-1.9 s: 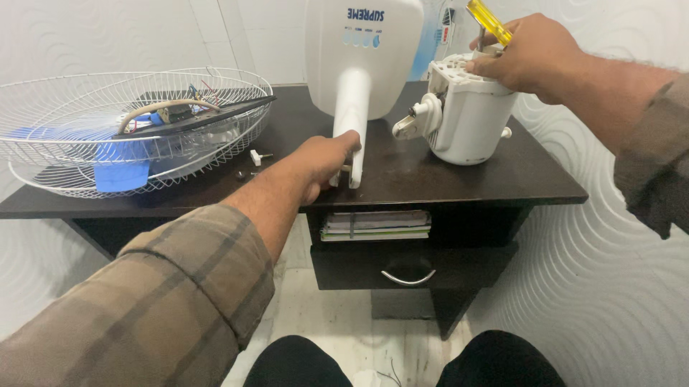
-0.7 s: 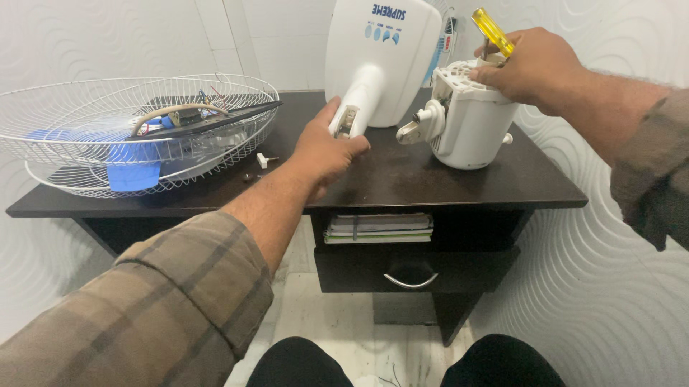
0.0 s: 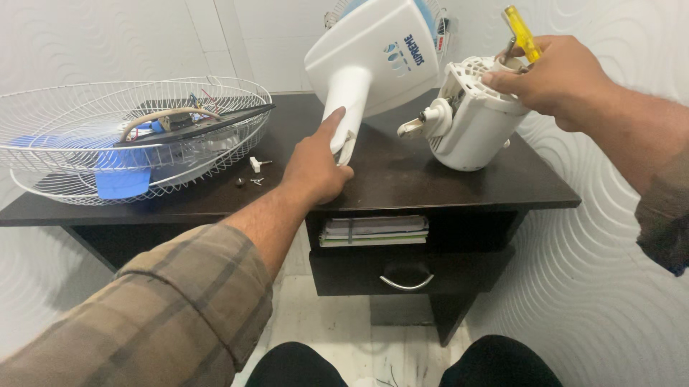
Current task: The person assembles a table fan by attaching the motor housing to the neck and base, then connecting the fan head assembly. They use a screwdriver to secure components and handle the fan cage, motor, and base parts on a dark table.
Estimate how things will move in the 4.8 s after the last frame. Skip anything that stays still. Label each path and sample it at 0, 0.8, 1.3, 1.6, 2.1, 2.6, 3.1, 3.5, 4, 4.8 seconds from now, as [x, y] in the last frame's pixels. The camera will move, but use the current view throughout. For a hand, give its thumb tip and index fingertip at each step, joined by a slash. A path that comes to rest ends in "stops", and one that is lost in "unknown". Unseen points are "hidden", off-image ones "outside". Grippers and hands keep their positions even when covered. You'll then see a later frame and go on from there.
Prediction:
white fan base with neck: [363, 71] [373, 80] [383, 74] [383, 73] [379, 75] [377, 73] stops
white fan motor housing: [474, 118] [466, 107] [461, 125] [459, 126] [455, 129] [457, 129] [447, 128] [441, 127] [427, 137] [410, 136]
yellow-handled screwdriver: [522, 34] [502, 65] [465, 144] [464, 149] [468, 149] [512, 122] [488, 137] [553, 107] [515, 116] [506, 126]
left hand: [346, 174]/[338, 107] [351, 174]/[345, 121] [345, 165]/[336, 128] [356, 168]/[336, 127] [361, 182]/[334, 137] [359, 171]/[326, 133] [411, 158]/[386, 133] [409, 164]/[404, 170] [382, 175]/[374, 178] [336, 153]/[336, 148]
right hand: [487, 80]/[506, 61] [474, 100]/[509, 86] [454, 163]/[477, 133] [455, 170]/[476, 138] [458, 181]/[477, 135] [483, 142]/[512, 119] [465, 145]/[488, 146] [524, 106]/[524, 126] [495, 114]/[494, 138] [481, 141]/[483, 141]

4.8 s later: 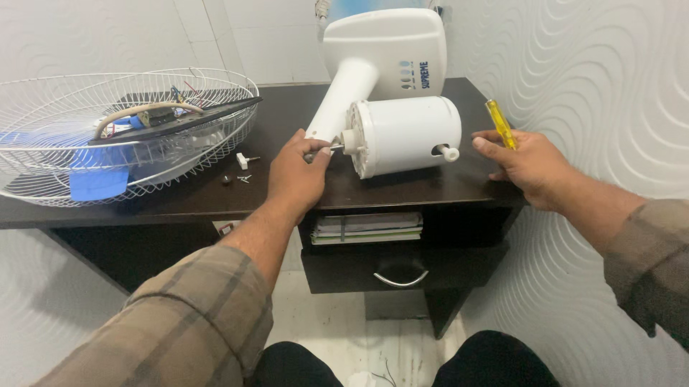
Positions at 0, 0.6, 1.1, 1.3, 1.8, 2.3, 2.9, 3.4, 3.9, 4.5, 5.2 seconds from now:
white fan base with neck: [371, 62] [371, 62] [371, 62] [371, 62] [371, 62] [371, 62] [372, 74] [390, 74] [456, 71] [489, 64] [493, 67]
white fan motor housing: [404, 135] [405, 135] [408, 136] [407, 138] [397, 149] [397, 146] [400, 145] [399, 146] [381, 142] [381, 143] [357, 135]
yellow-handled screwdriver: [502, 126] [504, 125] [507, 125] [506, 124] [506, 124] [494, 74] [474, 49] [491, 66] [554, 90] [566, 110] [569, 111]
left hand: [327, 152]/[327, 147] [382, 155]/[349, 142] [383, 155]/[352, 151] [384, 161]/[359, 158] [364, 171]/[349, 168] [362, 170]/[348, 162] [363, 173]/[351, 161] [361, 173]/[347, 165] [331, 147]/[326, 130] [357, 132]/[301, 107] [384, 164]/[343, 102]
right hand: [477, 142]/[478, 141] [478, 142]/[480, 145] [480, 142]/[481, 146] [482, 142]/[483, 146] [483, 141]/[484, 146] [471, 102]/[480, 93] [450, 72]/[461, 52] [456, 79]/[465, 74] [504, 98]/[528, 97] [514, 116]/[530, 115] [518, 119]/[534, 113]

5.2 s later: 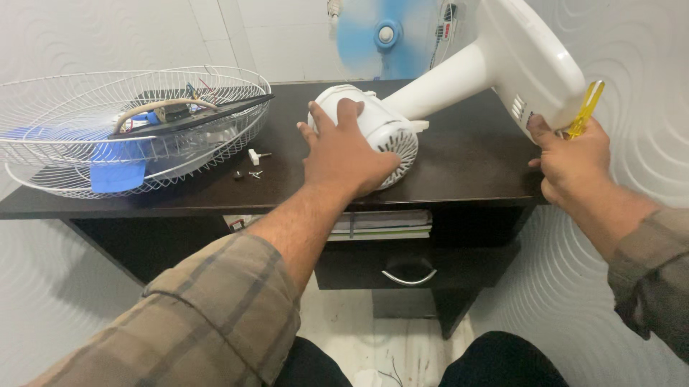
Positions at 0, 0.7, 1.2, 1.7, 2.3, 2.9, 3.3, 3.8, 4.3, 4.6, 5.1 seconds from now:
white fan base with neck: [508, 65] [510, 69] [507, 76] [514, 77] [564, 88] [539, 97] [531, 93] [537, 93] [532, 95] [527, 92] [557, 94]
white fan motor housing: [368, 133] [349, 134] [337, 131] stops
yellow-handled screwdriver: [586, 110] [589, 111] [577, 110] [587, 83] hidden hidden [664, 38] [619, 67] [607, 26] hidden hidden
left hand: [395, 163]/[355, 101] [377, 130]/[294, 122] [359, 128]/[294, 112] [360, 129]/[293, 113] [359, 127]/[292, 110] [358, 128]/[294, 110] [353, 127]/[292, 110] [353, 127]/[301, 111] [351, 126]/[303, 111] [350, 128]/[298, 113] [347, 126]/[304, 112]
right hand: [532, 117]/[549, 112] [541, 114]/[556, 114] [530, 123]/[542, 116] [539, 112]/[559, 109] [596, 10]/[591, 28] outside/[604, 20] [627, 42]/[598, 46] [550, 81]/[566, 76] [538, 61]/[569, 62] [535, 104]/[553, 87] [577, 90]/[595, 84]

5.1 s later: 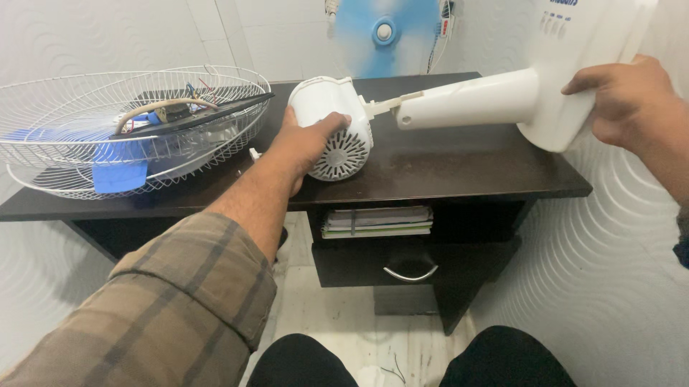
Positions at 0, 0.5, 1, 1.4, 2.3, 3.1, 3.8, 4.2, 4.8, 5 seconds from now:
white fan base with neck: [549, 84] [562, 84] [559, 86] [556, 88] [555, 80] [558, 83] [539, 83] [549, 72] [522, 79] [507, 81]
left hand: [344, 121]/[302, 108] [348, 122]/[301, 107] [359, 120]/[318, 110] [346, 106]/[346, 127] [335, 117]/[330, 136] [335, 123]/[332, 128] [337, 124]/[328, 128] [330, 119]/[328, 128] [331, 117]/[320, 131] [329, 115]/[321, 130]
right hand: [570, 80]/[588, 74] [588, 74]/[590, 68] [586, 65]/[579, 60] [590, 68]/[588, 67] [593, 67]/[577, 49] [593, 88]/[584, 80] [570, 100]/[565, 78] [562, 120]/[561, 88] [526, 150]/[532, 141] [524, 147]/[528, 143]

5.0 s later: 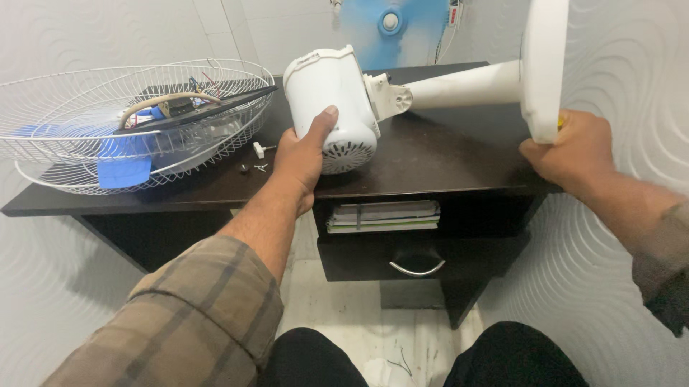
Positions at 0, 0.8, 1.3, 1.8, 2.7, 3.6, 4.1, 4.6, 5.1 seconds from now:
white fan base with neck: [523, 80] [518, 87] [502, 95] [507, 88] stops
white fan motor housing: [332, 110] [336, 118] stops
yellow-handled screwdriver: [562, 120] [556, 139] [545, 135] [552, 124] [446, 81] [433, 112] [433, 127] [414, 122] [396, 171]
left hand: [332, 111]/[324, 126] [333, 104]/[330, 132] [339, 99]/[328, 128] [349, 102]/[303, 123] [386, 122]/[383, 118] [345, 135]/[338, 136] [296, 169]/[291, 172] [326, 148]/[308, 137] [383, 163]/[377, 153]
right hand: [532, 146]/[537, 141] [533, 151]/[536, 140] [545, 166]/[532, 151] [546, 156]/[537, 148] [441, 61]/[432, 96] [428, 119]/[420, 143] [436, 133]/[426, 144] [424, 146]/[412, 150] [409, 183]/[399, 165]

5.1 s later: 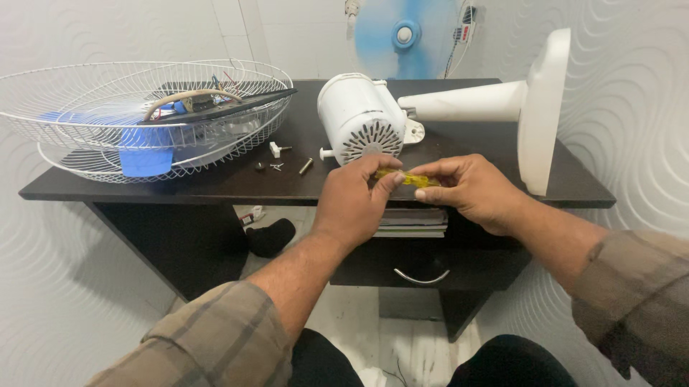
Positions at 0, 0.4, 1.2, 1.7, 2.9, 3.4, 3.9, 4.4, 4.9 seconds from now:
yellow-handled screwdriver: [409, 180] [276, 145] [297, 172] [304, 167] [303, 174] [294, 168] stops
long metal bolt: [306, 166] [306, 166] [306, 166] [331, 177] hidden hidden hidden hidden [272, 169]
left hand: [399, 171]/[393, 162] [254, 151]/[256, 163] [298, 182]/[286, 176] [317, 177]/[299, 169] [287, 165]/[275, 170] [291, 178]/[281, 177] [289, 175]/[270, 173] [304, 170]/[276, 152] [411, 208]/[418, 179]
right hand: [420, 193]/[411, 174] [433, 174]/[431, 187] [427, 185]/[421, 172] [421, 229]/[406, 173] [430, 266]/[417, 183] [429, 266]/[416, 185] [429, 266]/[416, 182] [429, 265]/[416, 183] [429, 229]/[432, 204]

